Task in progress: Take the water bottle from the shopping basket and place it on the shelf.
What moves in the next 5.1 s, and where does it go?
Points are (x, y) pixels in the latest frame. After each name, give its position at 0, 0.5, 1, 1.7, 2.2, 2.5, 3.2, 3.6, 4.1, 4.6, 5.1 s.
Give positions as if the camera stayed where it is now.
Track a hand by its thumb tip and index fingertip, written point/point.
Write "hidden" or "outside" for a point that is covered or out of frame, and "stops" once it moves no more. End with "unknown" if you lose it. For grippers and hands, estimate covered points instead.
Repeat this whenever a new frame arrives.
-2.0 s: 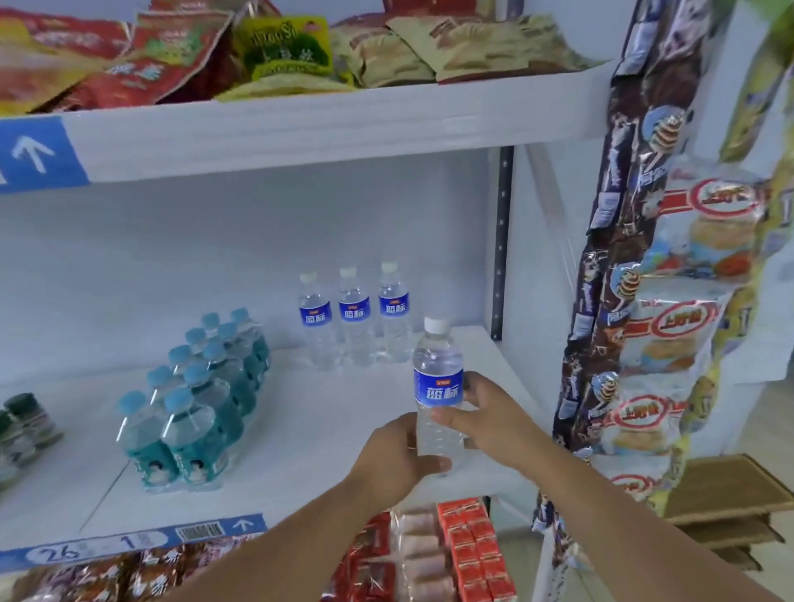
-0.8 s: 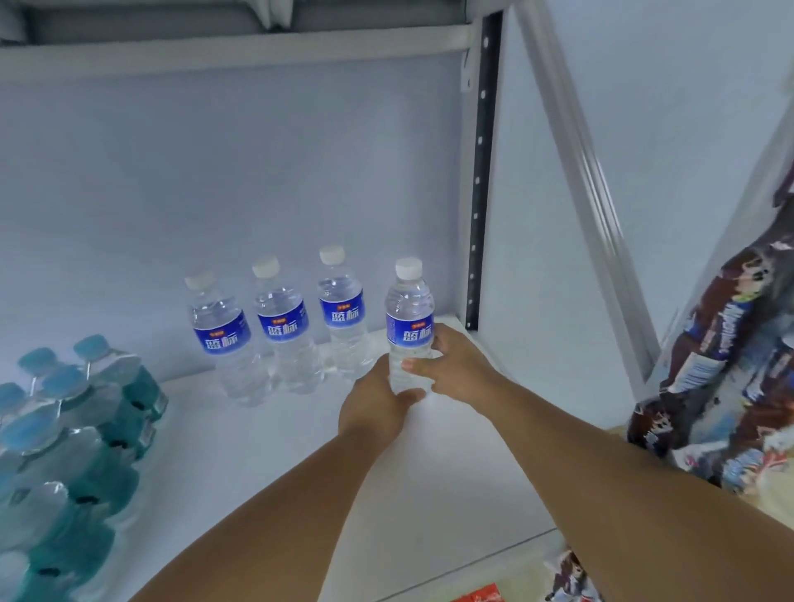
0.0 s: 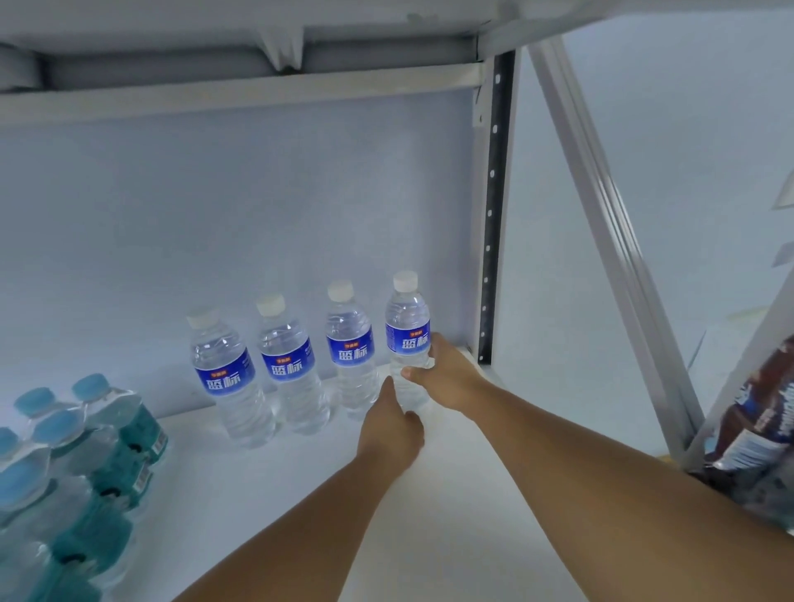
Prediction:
left hand: (405, 416)/(390, 376) (408, 426)/(405, 405) (339, 562)/(359, 564) outside outside outside outside outside outside outside outside
right hand: (399, 368)/(407, 338) (424, 380)/(446, 355) (409, 462)/(410, 458) outside outside outside outside outside outside outside outside

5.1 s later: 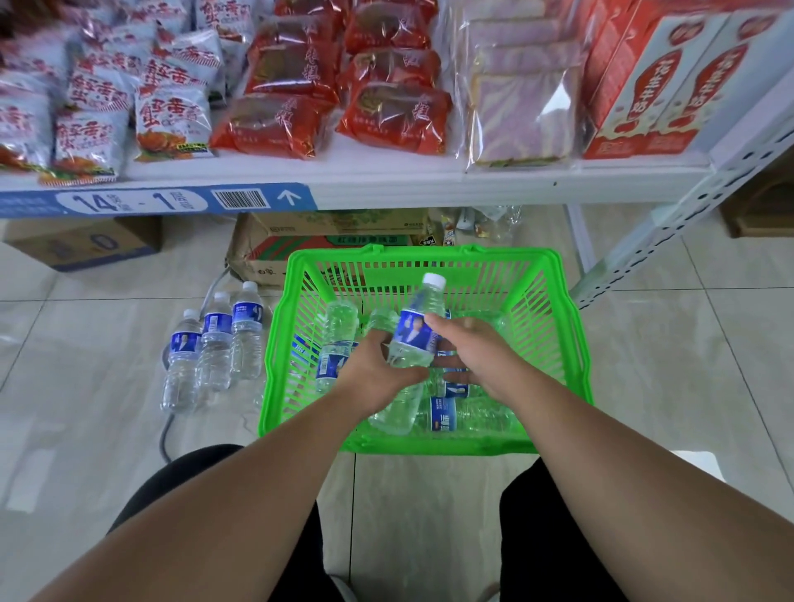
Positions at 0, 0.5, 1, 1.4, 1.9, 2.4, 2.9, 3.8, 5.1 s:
clear water bottle with blue label: (411, 351) (425, 342) (439, 314) hidden hidden hidden hidden hidden hidden
left hand: (430, 368)/(395, 343) (441, 362)/(408, 324) (456, 371)/(439, 354) (592, 269)/(478, 230) unknown
right hand: (421, 315)/(431, 333) (416, 300)/(432, 309) (445, 274)/(438, 274) outside/(479, 75) unknown

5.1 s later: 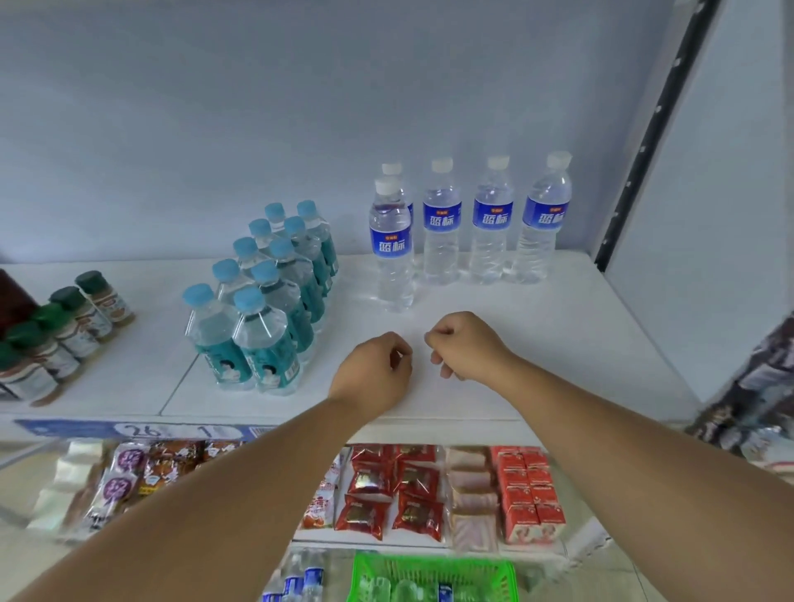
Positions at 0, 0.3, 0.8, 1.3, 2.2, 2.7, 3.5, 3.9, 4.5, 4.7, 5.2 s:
clear water bottle with blue label: outside outside outside outside outside outside outside outside outside outside (362, 545)
left hand: (402, 356)/(410, 354) (391, 406)/(396, 410) (356, 566)/(352, 582) outside outside outside outside outside outside outside outside
right hand: (431, 336)/(432, 351) (442, 388)/(452, 406) (456, 578)/outside outside outside outside outside outside (409, 594)/(412, 584) (392, 587)/(392, 575) (322, 532)/(344, 505)

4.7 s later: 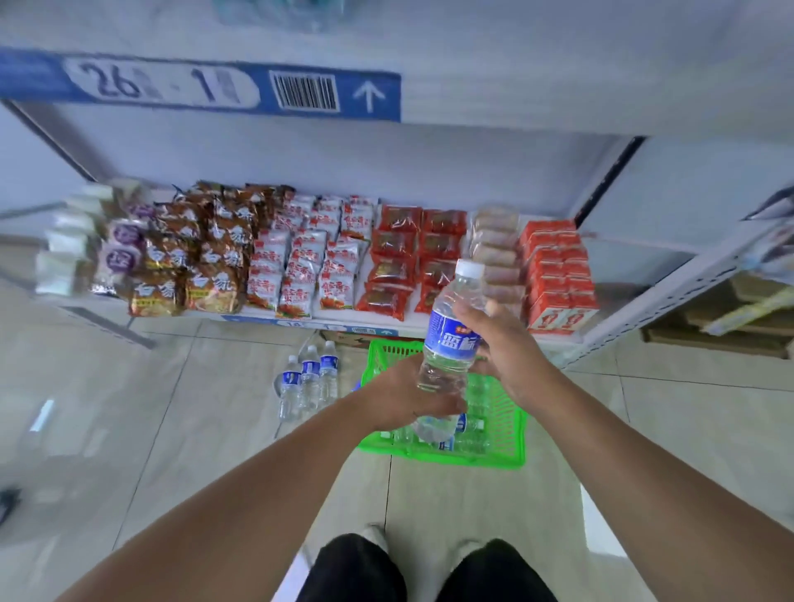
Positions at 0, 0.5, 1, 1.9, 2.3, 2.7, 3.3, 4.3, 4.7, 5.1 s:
clear water bottle with blue label: (449, 350) (453, 206) outside outside outside outside outside outside hidden hidden
left hand: (464, 405)/(462, 382) (476, 298)/(478, 250) outside outside outside outside outside/(525, 35) (418, 305)/(409, 323) (406, 370)/(398, 381) (411, 413)/(403, 418)
right hand: (452, 303)/(447, 300) (459, 33)/(449, 103) outside outside outside outside outside (469, 309)/(475, 323) (443, 374)/(445, 381) (435, 395)/(433, 402)

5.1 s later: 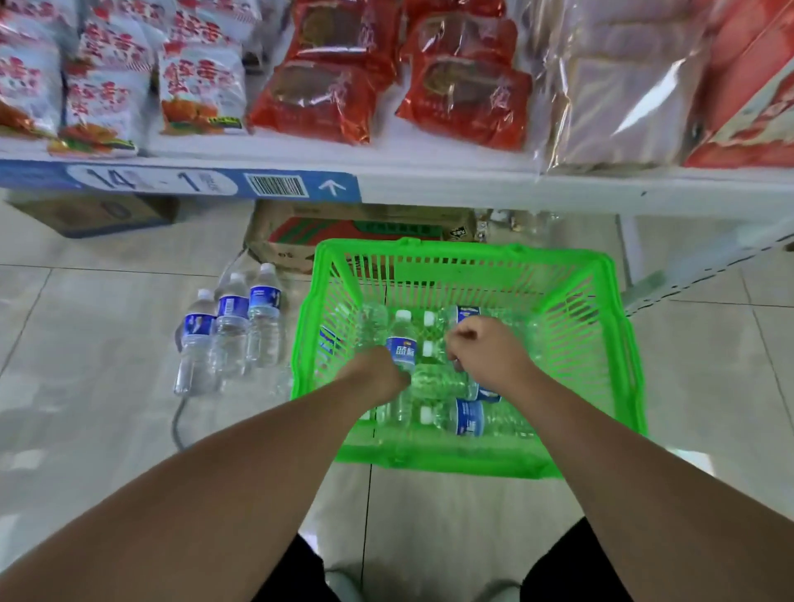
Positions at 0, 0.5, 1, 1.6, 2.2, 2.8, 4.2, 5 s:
clear water bottle with blue label: (399, 362) (399, 362) (401, 366) (434, 360) (471, 384) hidden hidden hidden
left hand: (404, 376)/(388, 386) (402, 409)/(387, 403) (410, 404)/(381, 388) (426, 394)/(406, 395) (465, 443)/(443, 405) unknown
right hand: (452, 338)/(448, 352) (436, 353)/(435, 357) (447, 359)/(447, 367) (443, 306)/(447, 335) (457, 310)/(454, 304) unknown

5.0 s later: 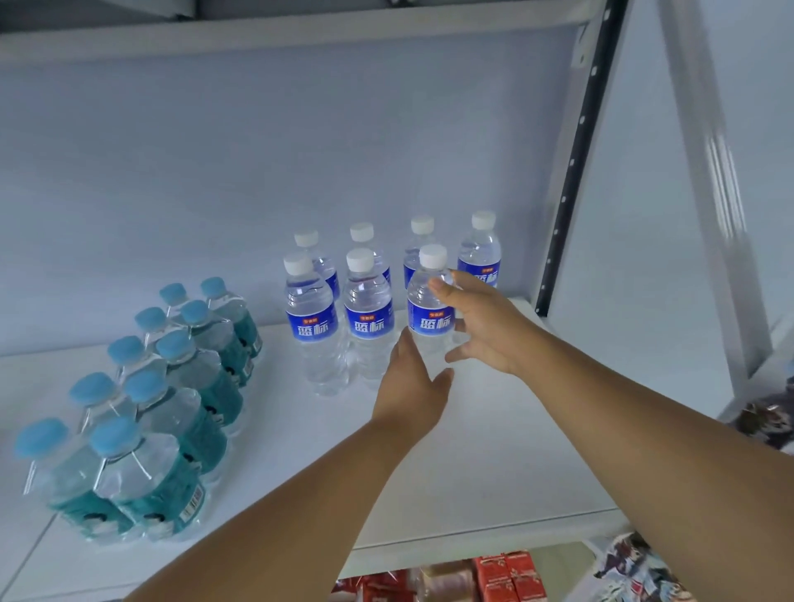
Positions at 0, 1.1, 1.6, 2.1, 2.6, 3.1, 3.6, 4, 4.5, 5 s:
left hand: (448, 367)/(416, 317) (428, 425)/(426, 404) (408, 583)/(423, 574) outside outside outside outside outside outside outside
right hand: (428, 284)/(435, 280) (446, 363)/(453, 371) (438, 537)/(435, 539) outside outside outside outside outside outside outside

